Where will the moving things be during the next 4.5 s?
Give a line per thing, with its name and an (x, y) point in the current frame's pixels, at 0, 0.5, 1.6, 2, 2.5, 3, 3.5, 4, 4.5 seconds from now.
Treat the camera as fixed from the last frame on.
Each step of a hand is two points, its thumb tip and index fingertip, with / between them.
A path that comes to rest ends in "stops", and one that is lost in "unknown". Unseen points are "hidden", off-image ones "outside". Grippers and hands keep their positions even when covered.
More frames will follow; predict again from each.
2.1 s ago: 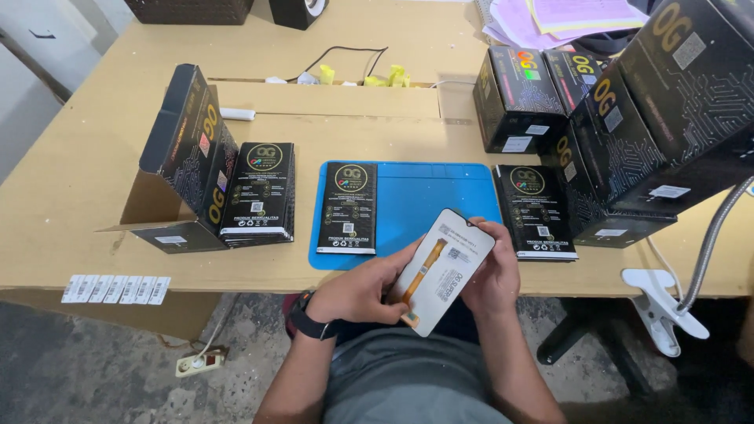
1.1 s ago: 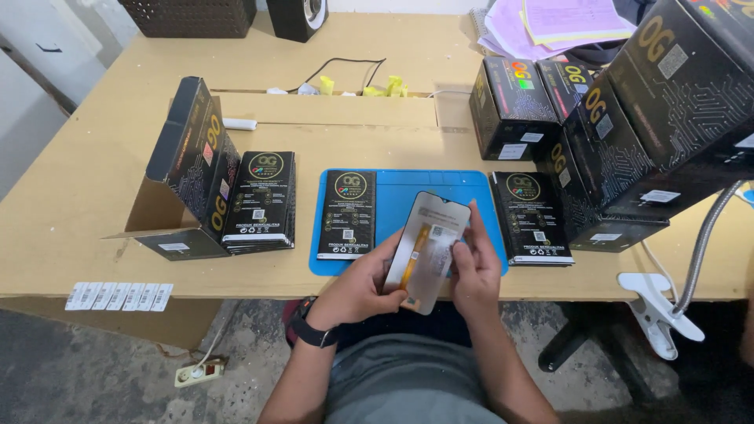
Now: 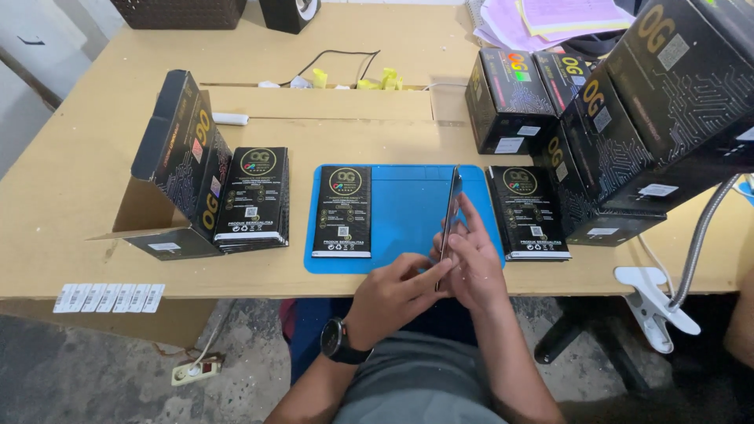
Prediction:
phone screen panel with orange flex cable: (449, 227) (436, 243) (411, 286) (431, 259) (458, 242) (423, 242) (404, 230) (408, 233) (410, 230)
left hand: (442, 289)/(449, 255) (445, 313)/(452, 310) (376, 270)/(380, 257) (416, 281)/(421, 276) (427, 289)/(437, 286) (371, 261)/(376, 255) (357, 258)/(361, 245) (364, 269)/(370, 258) (364, 263)/(369, 250)
right hand: (449, 239)/(462, 195) (436, 258)/(443, 201) (409, 306)/(397, 231) (426, 271)/(437, 211) (449, 243)/(461, 223) (482, 238)/(471, 203) (474, 235)/(473, 222) (474, 235)/(474, 228) (448, 246)/(448, 243)

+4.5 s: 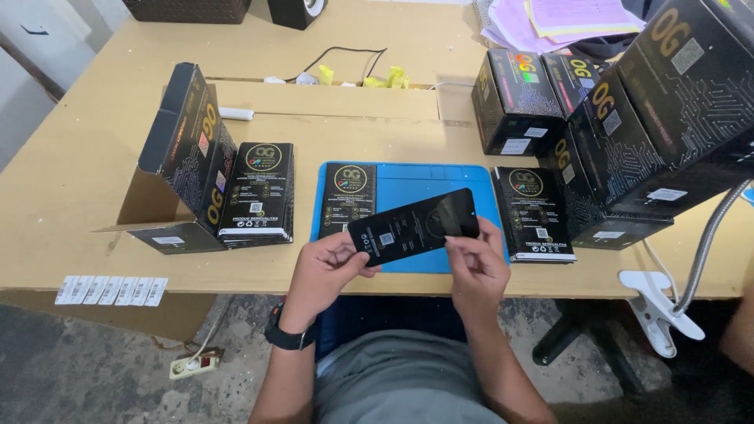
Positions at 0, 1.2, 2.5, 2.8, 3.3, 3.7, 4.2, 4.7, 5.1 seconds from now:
phone screen panel with orange flex cable: (413, 227) (390, 207) (385, 204) (385, 204) (388, 205) (389, 205) (392, 208) (394, 210) (396, 214)
left hand: (367, 259)/(372, 246) (338, 237)/(323, 217) (328, 235)/(321, 215) (331, 232)/(325, 212) (332, 232)/(327, 213) (333, 233)/(329, 215) (336, 234)/(331, 216) (338, 235)/(331, 216) (344, 239)/(340, 214)
right hand: (452, 244)/(452, 241) (433, 256)/(432, 259) (450, 255)/(446, 261) (452, 248)/(449, 254) (455, 248)/(452, 253) (455, 246)/(454, 249) (458, 248)/(457, 249) (461, 247)/(460, 246) (468, 246)/(467, 236)

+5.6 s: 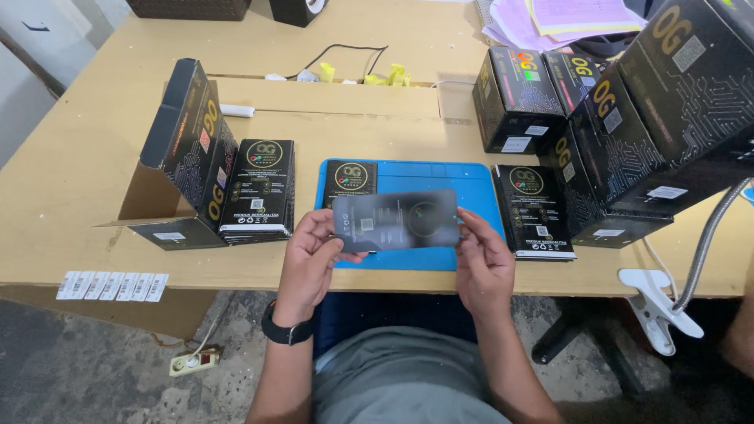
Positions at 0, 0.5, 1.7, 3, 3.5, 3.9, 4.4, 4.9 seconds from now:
phone screen panel with orange flex cable: (396, 220) (390, 236) (392, 248) (412, 272) (410, 268) (395, 220) (389, 210) (403, 220)
left hand: (341, 240)/(340, 215) (336, 256)/(349, 220) (335, 231)/(349, 222) (361, 255)/(361, 273) (358, 250)/(360, 269) (344, 234)/(354, 221) (360, 250)/(357, 227) (369, 258)/(368, 233)
right hand: (465, 243)/(466, 220) (457, 245)/(454, 241) (459, 249)/(459, 255) (490, 243)/(487, 247) (490, 254)/(487, 259) (481, 237)/(482, 240) (404, 277)/(395, 242) (411, 276)/(394, 237)

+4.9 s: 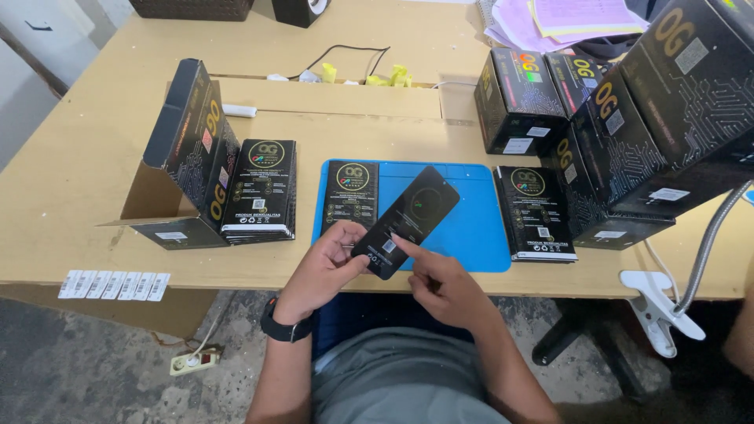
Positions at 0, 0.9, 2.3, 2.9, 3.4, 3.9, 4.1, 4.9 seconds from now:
phone screen panel with orange flex cable: (405, 221) (395, 214) (448, 238) (445, 233) (448, 220) (407, 210) (401, 211) (413, 207)
left hand: (371, 259)/(370, 234) (362, 256)/(359, 233) (416, 285)/(416, 248) (415, 280)/(413, 245) (444, 267)/(445, 227) (392, 242)/(397, 199) (386, 258)/(385, 200) (417, 264)/(404, 198)
right hand: (413, 277)/(396, 239) (440, 250)/(455, 205) (475, 232)/(468, 221) (470, 236)/(457, 211) (451, 242)/(458, 211) (443, 265)/(444, 224) (441, 266)/(432, 237) (157, 305)/(145, 289)

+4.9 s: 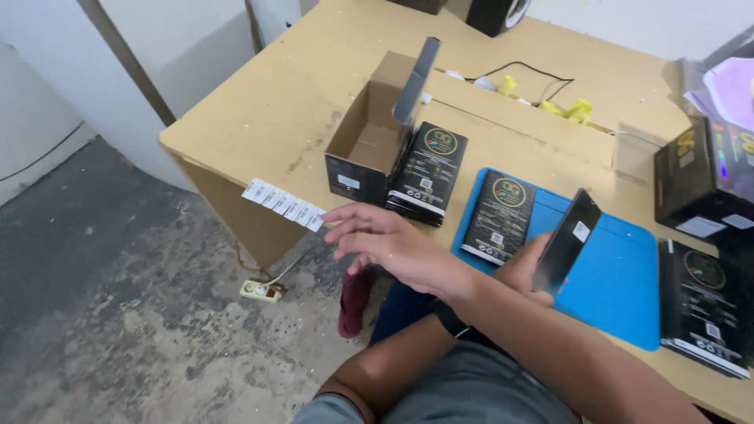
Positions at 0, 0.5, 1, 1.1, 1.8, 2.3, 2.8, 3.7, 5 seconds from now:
phone screen panel with orange flex cable: (568, 241) (562, 236) (564, 252) (565, 250) (563, 241) (570, 243) (563, 236) (519, 209) (640, 251)
white barcode sticker: (317, 220) (309, 217) (331, 203) (410, 213) (563, 241) (562, 243) (546, 232) (509, 207) hidden
left hand: (552, 298)/(558, 229) (536, 289)/(551, 224) (541, 305)/(562, 242) (540, 306)/(556, 252) (523, 288)/(549, 237) (526, 289)/(563, 242) (533, 289)/(564, 237) (518, 271)/(514, 205) (504, 264)/(516, 207)
right hand: (344, 242)/(330, 224) (313, 232)/(303, 221) (369, 231)/(339, 222) (450, 244)/(424, 219) (568, 241)/(588, 259) (562, 238)/(587, 265) (567, 232)/(607, 250) (555, 252)/(562, 271) (628, 268)/(632, 255)

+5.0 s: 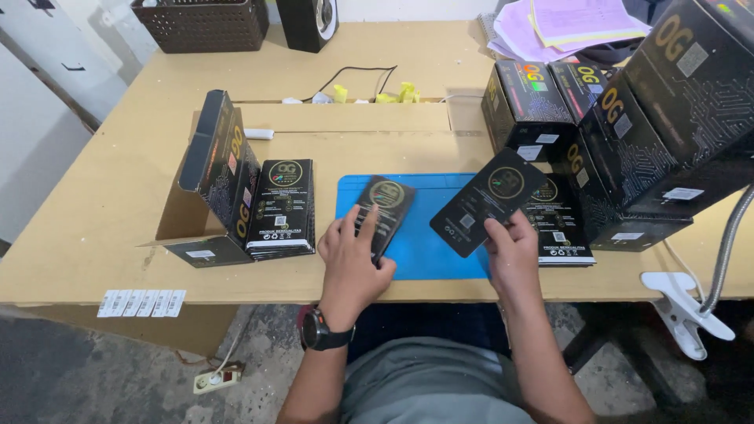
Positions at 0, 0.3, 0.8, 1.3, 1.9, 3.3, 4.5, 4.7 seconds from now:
phone screen panel with orange flex cable: (488, 201) (507, 198) (518, 198) (485, 196) hidden hidden hidden hidden
black OG packaging sleeve: (377, 217) (394, 236) (408, 242) (415, 240) (400, 228) (553, 216) (541, 212) (541, 212)
black OG packaging sleeve: (283, 203) (283, 203) (283, 203) (283, 203) (283, 203) (283, 203) (281, 216) (289, 230)
left hand: (382, 263)/(374, 207) (398, 268)/(380, 215) (402, 274)/(387, 220) (409, 281)/(390, 216) (409, 270)/(373, 211) (548, 282)/(546, 238) (293, 264)/(297, 249) (294, 271)/(299, 260)
right hand: (486, 220)/(484, 207) (503, 219)/(504, 206) (513, 216)/(518, 203) (470, 231)/(474, 207) (449, 256)/(450, 211) (579, 252)/(581, 237) (495, 261)/(492, 250) (472, 264)/(466, 254)

